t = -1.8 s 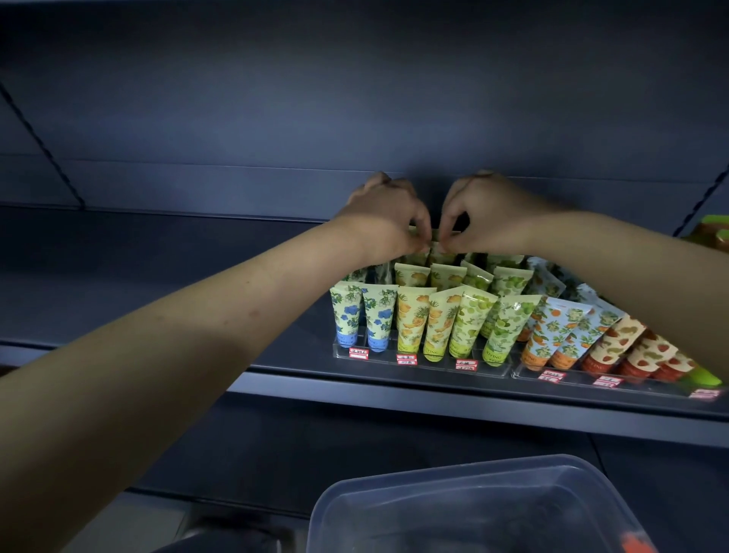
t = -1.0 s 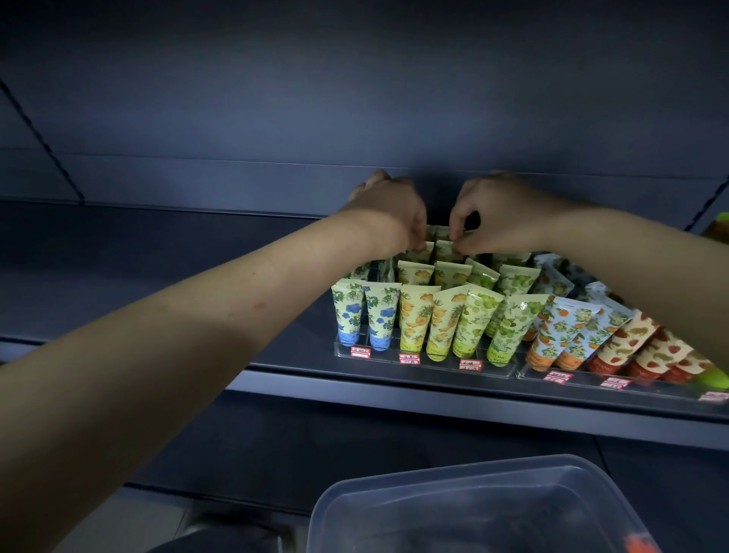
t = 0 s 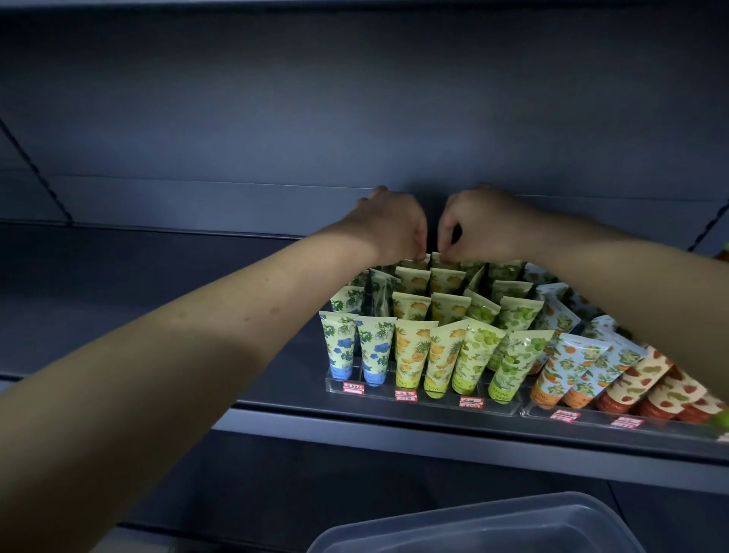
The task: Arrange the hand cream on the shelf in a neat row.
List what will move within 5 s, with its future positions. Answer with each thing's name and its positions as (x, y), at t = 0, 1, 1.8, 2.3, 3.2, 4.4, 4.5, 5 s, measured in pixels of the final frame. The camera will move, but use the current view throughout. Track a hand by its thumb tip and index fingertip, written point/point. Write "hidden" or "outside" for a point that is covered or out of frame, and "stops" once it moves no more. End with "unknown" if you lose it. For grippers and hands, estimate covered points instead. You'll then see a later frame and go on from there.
left hand: (429, 245)/(427, 249) (355, 280)/(349, 278) (345, 288)/(339, 286) (345, 286)/(345, 284) (444, 314)/(440, 304) (418, 322)/(417, 326) (424, 321)/(419, 324) (423, 289)/(423, 284)
right hand: (440, 256)/(440, 257) (365, 297)/(378, 287) (365, 301)/(366, 297) (363, 294)/(369, 290) (484, 302)/(486, 296) (438, 328)/(454, 325) (436, 324)/(450, 321) (431, 285)/(435, 284)

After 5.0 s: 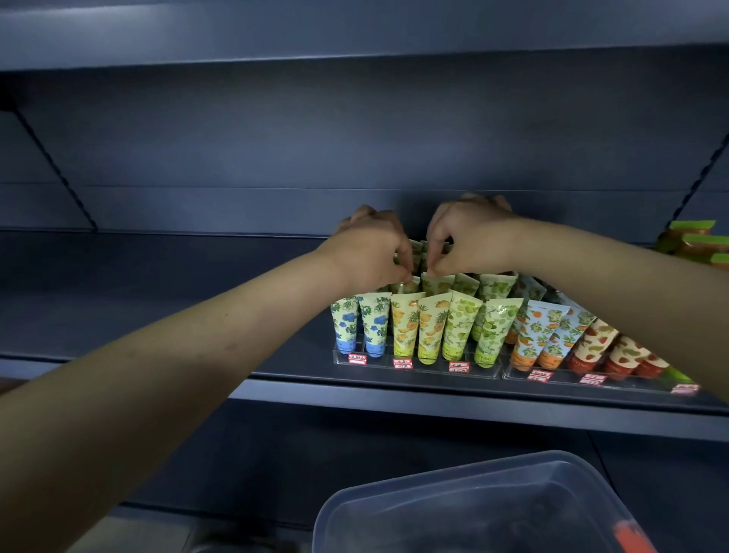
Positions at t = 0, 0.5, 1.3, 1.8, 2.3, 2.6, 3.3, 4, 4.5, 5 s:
left hand: (413, 269)/(414, 266) (418, 270)/(413, 269) (411, 248)/(416, 250) (412, 253)/(412, 254) (411, 250)/(409, 251) (411, 228)/(414, 225) (417, 238)/(412, 239) (444, 232)/(445, 228) (490, 288)/(484, 283) (478, 269)/(479, 262)
right hand: (421, 266)/(424, 265) (419, 273)/(425, 273) (438, 247)/(437, 246) (426, 251)/(430, 252) (425, 252)/(430, 251) (434, 235)/(434, 231) (424, 243)/(428, 243) (472, 232)/(471, 228) (520, 286)/(529, 286) (504, 271)/(506, 270)

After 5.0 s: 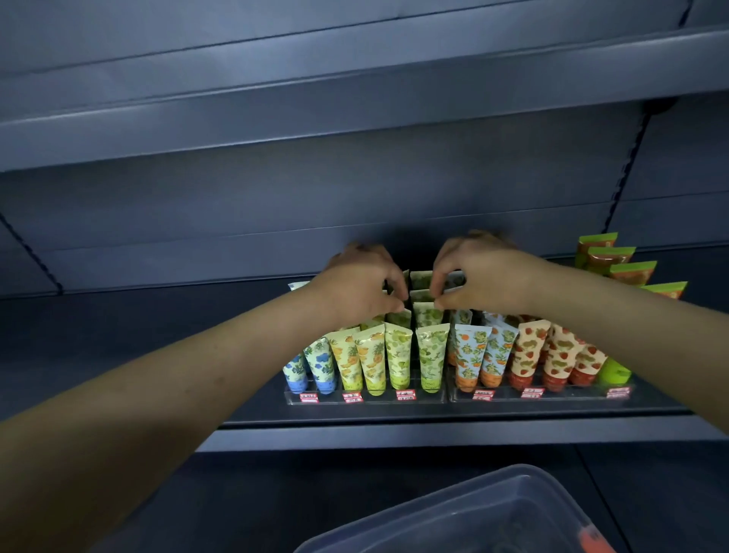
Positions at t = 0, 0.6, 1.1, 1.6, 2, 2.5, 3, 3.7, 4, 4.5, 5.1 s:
left hand: (406, 300)/(408, 293) (407, 300)/(403, 299) (410, 303)/(405, 300) (403, 284)/(395, 282) (400, 282)/(397, 284) (399, 287)/(403, 286) (398, 264)/(399, 265) (401, 272)/(399, 274) (400, 266)/(403, 269) (390, 309)/(388, 307) (368, 333)/(368, 326)
right hand: (428, 300)/(430, 298) (422, 302)/(422, 299) (424, 303)/(427, 304) (421, 280)/(417, 279) (422, 284)/(421, 287) (425, 284)/(424, 285) (417, 266)/(416, 263) (411, 274)/(411, 278) (419, 272)/(420, 272) (434, 313)/(435, 310) (387, 325)/(390, 324)

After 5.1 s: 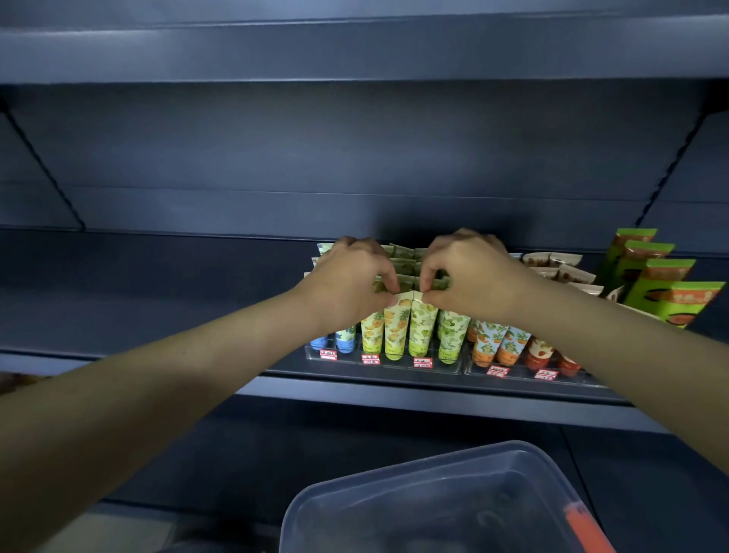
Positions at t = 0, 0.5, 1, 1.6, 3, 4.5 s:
left hand: (398, 297)/(398, 291) (402, 299)/(401, 295) (401, 289)/(403, 279) (504, 296)/(504, 281) (512, 290)/(499, 286) (504, 281)/(493, 280)
right hand: (417, 291)/(421, 291) (423, 293)/(426, 294) (423, 289)/(423, 283) (565, 306)/(565, 301) (532, 298)/(532, 301) (520, 280)/(523, 282)

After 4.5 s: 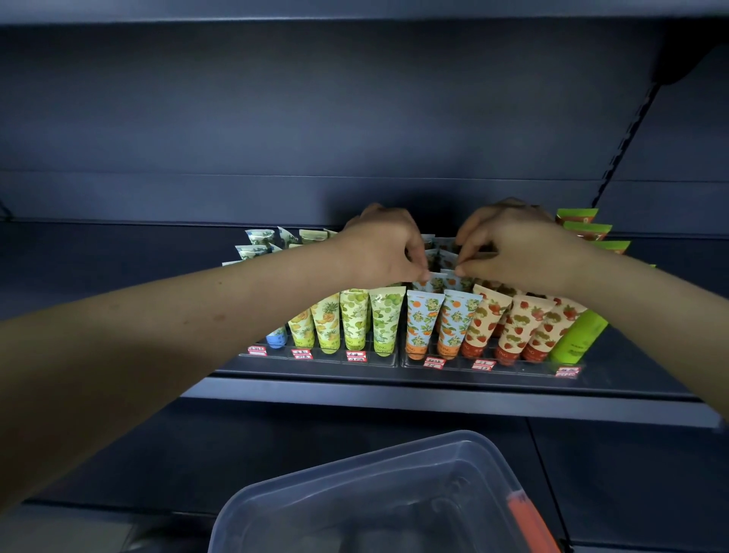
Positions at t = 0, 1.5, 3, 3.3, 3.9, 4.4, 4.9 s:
left hand: (435, 269)/(426, 268) (430, 246)/(434, 240) (508, 299)/(493, 292) (525, 279)/(503, 277) (499, 266)/(493, 267) (508, 267)/(492, 265) (491, 252)/(483, 246)
right hand: (451, 267)/(456, 269) (456, 237)/(451, 241) (529, 299)/(534, 300) (533, 288)/(536, 288) (516, 264)/(519, 267) (517, 263)/(524, 266) (510, 246)/(510, 249)

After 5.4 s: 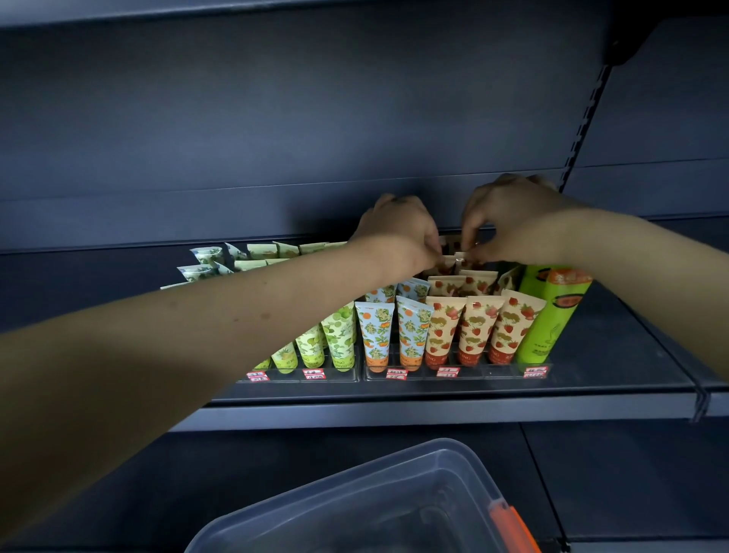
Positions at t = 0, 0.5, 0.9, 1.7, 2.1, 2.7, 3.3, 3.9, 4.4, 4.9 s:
left hand: (444, 246)/(441, 247) (442, 226)/(435, 222) (437, 234)/(430, 236) (527, 253)/(513, 249) (524, 265)/(507, 262) (508, 261)/(504, 263) (508, 266)/(507, 260) (516, 232)/(515, 230) (528, 210)/(524, 210) (529, 209)/(521, 212)
right hand: (461, 244)/(459, 249) (460, 232)/(462, 225) (461, 226)/(462, 228) (579, 248)/(581, 236) (582, 282)/(576, 268) (586, 273)/(585, 266) (579, 271)/(575, 264) (587, 267)/(591, 261) (572, 212)/(573, 212) (552, 216)/(556, 216)

